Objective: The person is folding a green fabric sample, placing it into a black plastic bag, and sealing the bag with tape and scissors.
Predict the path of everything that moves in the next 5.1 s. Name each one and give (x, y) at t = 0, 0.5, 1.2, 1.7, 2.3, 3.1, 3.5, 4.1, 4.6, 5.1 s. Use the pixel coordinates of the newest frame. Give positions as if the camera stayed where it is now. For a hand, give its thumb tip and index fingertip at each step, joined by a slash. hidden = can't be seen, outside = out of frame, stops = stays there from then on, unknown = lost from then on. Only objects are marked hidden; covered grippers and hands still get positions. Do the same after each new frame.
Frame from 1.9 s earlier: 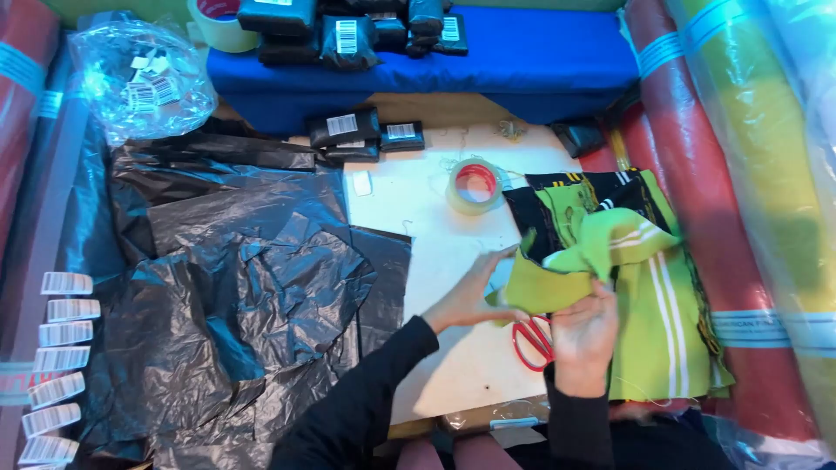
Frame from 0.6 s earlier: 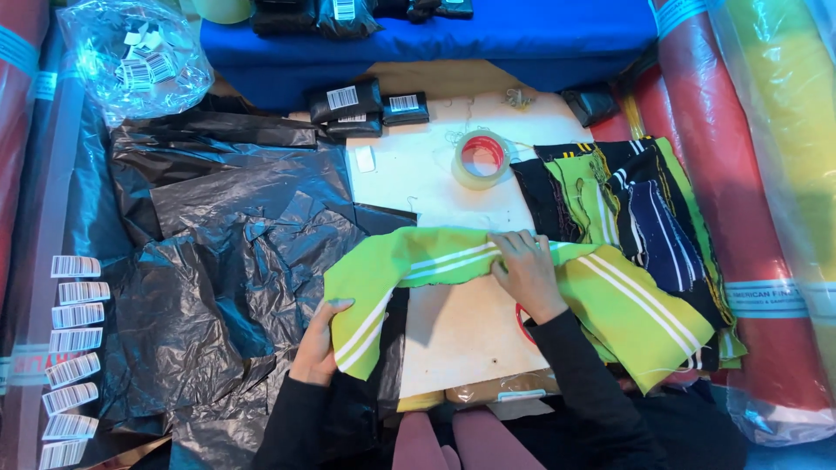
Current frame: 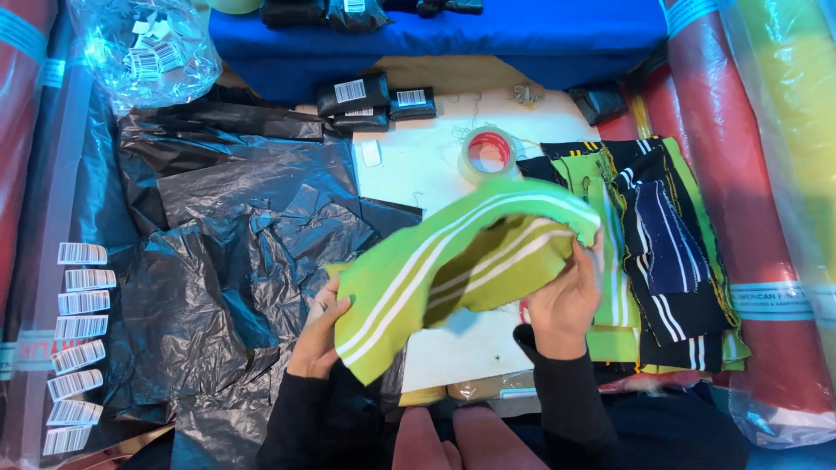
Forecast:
green fabric strip with white stripes: (464, 248) (442, 282) (452, 271) (437, 284) (427, 288) (434, 279) (441, 272) (435, 272) (445, 272) (448, 269)
left hand: (353, 292)/(362, 268) (361, 296)/(335, 273) (379, 277)/(379, 259) (351, 315)/(344, 291) (331, 296)/(318, 293) (337, 269)/(325, 270) (328, 266)/(328, 266) (329, 274)/(307, 252) (340, 271)/(328, 252) (425, 318)/(421, 304)
right hand: (584, 243)/(577, 218) (534, 285)/(555, 241) (571, 238)/(563, 235) (527, 303)/(529, 294) (488, 247)/(474, 236) (513, 252)/(512, 240) (537, 215)/(544, 231) (536, 251)/(540, 251) (542, 246)/(558, 249) (477, 314)/(478, 295)

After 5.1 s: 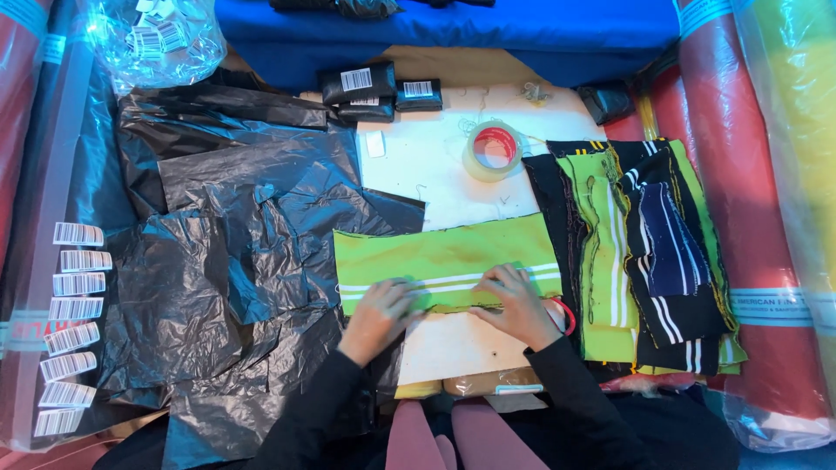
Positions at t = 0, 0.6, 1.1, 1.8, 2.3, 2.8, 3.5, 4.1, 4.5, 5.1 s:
left hand: (422, 313)/(419, 300) (430, 313)/(426, 311) (429, 316)/(422, 318) (411, 304)/(400, 252) (396, 280)/(390, 246) (357, 261)/(350, 248) (343, 257)/(344, 235) (335, 259)/(343, 220) (448, 293)/(441, 246) (454, 320)/(440, 246)
right hand: (475, 311)/(476, 292) (469, 306)/(475, 311) (469, 310)/(475, 315) (449, 292)/(455, 254) (520, 273)/(526, 265) (549, 277)/(562, 268) (536, 229)/(536, 213) (525, 230)/(531, 215) (441, 268)/(447, 231) (510, 247)/(532, 213)

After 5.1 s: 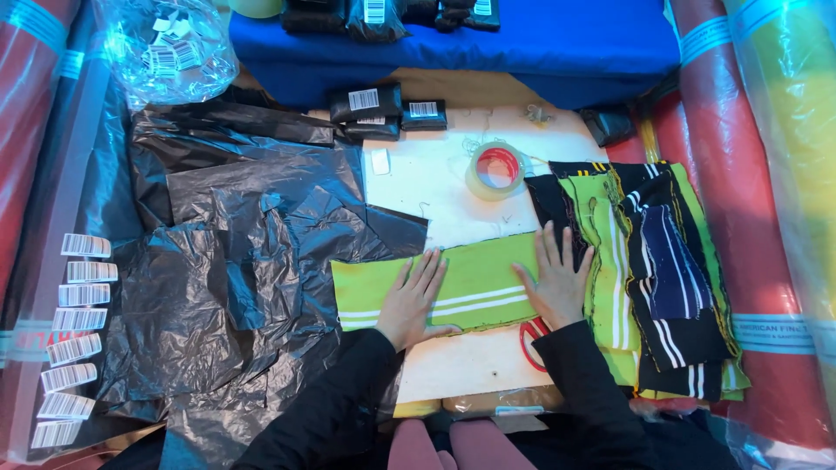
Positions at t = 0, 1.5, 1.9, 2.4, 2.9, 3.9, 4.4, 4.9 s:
green fabric strip with white stripes: (447, 285) (475, 279) (436, 286) (430, 295) (426, 296) (431, 295) (426, 291) (436, 304)
left hand: (458, 336)/(445, 262) (490, 324)/(488, 288) (402, 271)/(423, 278) (387, 290)/(380, 285) (375, 284)/(368, 291) (397, 292)/(396, 277) (424, 307)/(409, 259) (395, 305)/(385, 277)
right hand: (514, 265)/(537, 231) (581, 244)/(592, 252) (442, 289)/(450, 280) (458, 285)/(453, 263) (439, 284)/(444, 264) (512, 243)/(510, 239) (422, 293)/(419, 256) (455, 284)/(472, 254)

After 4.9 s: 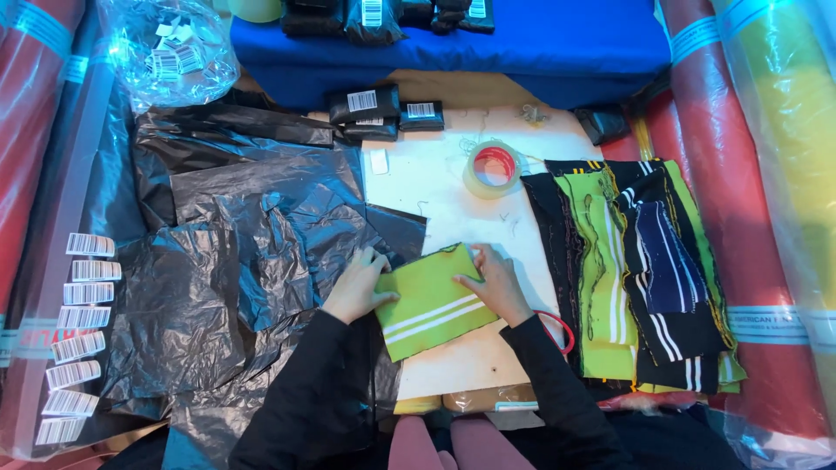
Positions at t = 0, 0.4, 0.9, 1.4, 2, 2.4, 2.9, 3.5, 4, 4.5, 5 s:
green fabric strip with white stripes: (435, 300) (448, 266) (438, 266) stops
left hand: (395, 302)/(385, 275) (390, 281)/(396, 264) (407, 309)/(403, 278) (407, 315)/(402, 288) (393, 292)/(395, 283) (390, 301)/(386, 270) (419, 265)/(414, 235) (388, 256)/(376, 254) (388, 260)/(385, 249) (424, 298)/(411, 260) (444, 290)/(433, 244)
right hand: (454, 281)/(471, 251) (482, 264)/(496, 257) (482, 291)/(477, 279) (470, 300)/(472, 297) (468, 299)/(472, 296) (471, 296)/(477, 294) (426, 267)/(417, 244) (436, 307)/(438, 294) (448, 295)/(452, 295) (524, 244)/(532, 214) (436, 265)/(433, 239)

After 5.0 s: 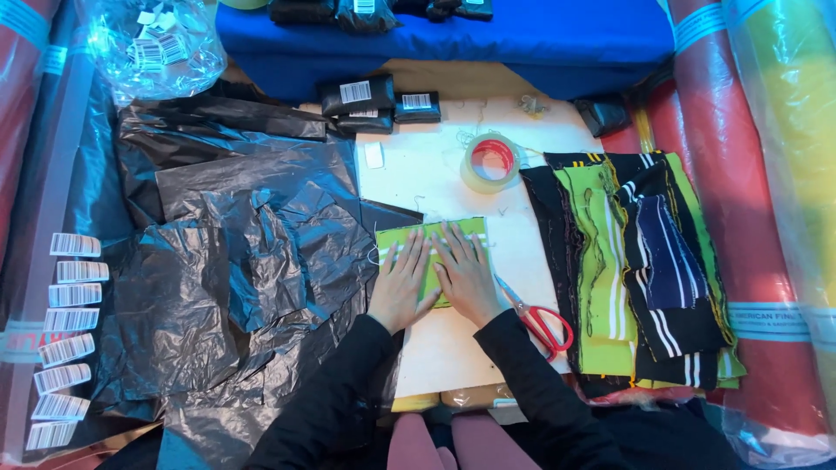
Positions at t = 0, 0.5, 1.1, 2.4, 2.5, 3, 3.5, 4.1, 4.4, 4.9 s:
green fabric strip with white stripes: (434, 265) (433, 266) (435, 264) (407, 273) (406, 272) (405, 276) (402, 275) (437, 281) stops
left hand: (441, 287)/(430, 240) (433, 287)/(410, 239) (449, 280)/(441, 235) (450, 350)/(447, 314) (449, 351)/(445, 315) (431, 367)/(429, 343) (385, 275)/(373, 268) (418, 279)/(402, 260) (430, 287)/(436, 262) (393, 256)/(370, 221)
right hand: (433, 262)/(430, 236) (446, 265)/(460, 226) (476, 260)/(495, 266) (383, 275)/(391, 270) (381, 276)/(390, 271) (400, 260)/(401, 263) (405, 279)/(413, 244) (451, 280)/(452, 260) (430, 281)/(431, 242) (424, 291)/(449, 226)

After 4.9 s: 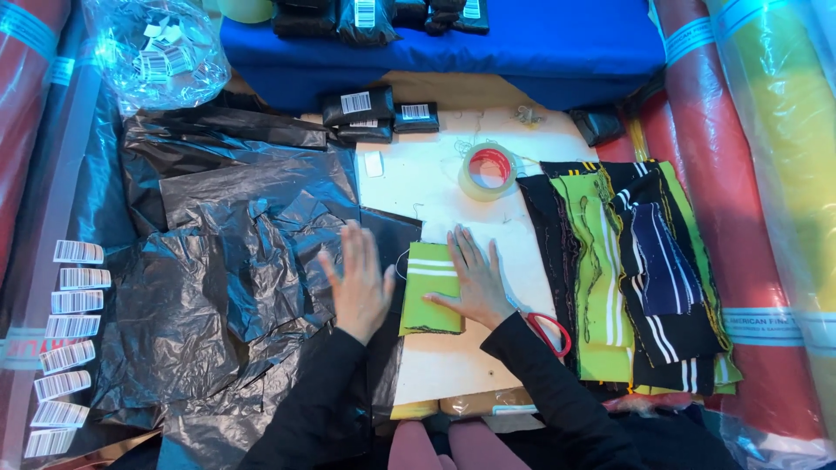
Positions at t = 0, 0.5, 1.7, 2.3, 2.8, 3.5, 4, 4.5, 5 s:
green fabric strip with white stripes: (434, 287) (435, 287) (435, 284) (436, 276) (437, 286) (438, 276) (438, 264) stops
left hand: (391, 264)/(368, 230) (446, 310)/(438, 255) (425, 313)/(428, 302) (418, 308)/(418, 290) (420, 297)/(421, 298) (417, 295)/(411, 290) (426, 263)/(406, 243) (429, 248)/(415, 247) (436, 239)/(429, 244)
right hand: (423, 298)/(446, 234) (437, 286)/(450, 245) (441, 331)/(444, 298) (449, 304)/(453, 289) (455, 310)/(458, 307) (455, 296)/(461, 282) (448, 255)/(456, 247) (456, 242)/(460, 259) (455, 238)/(462, 249)

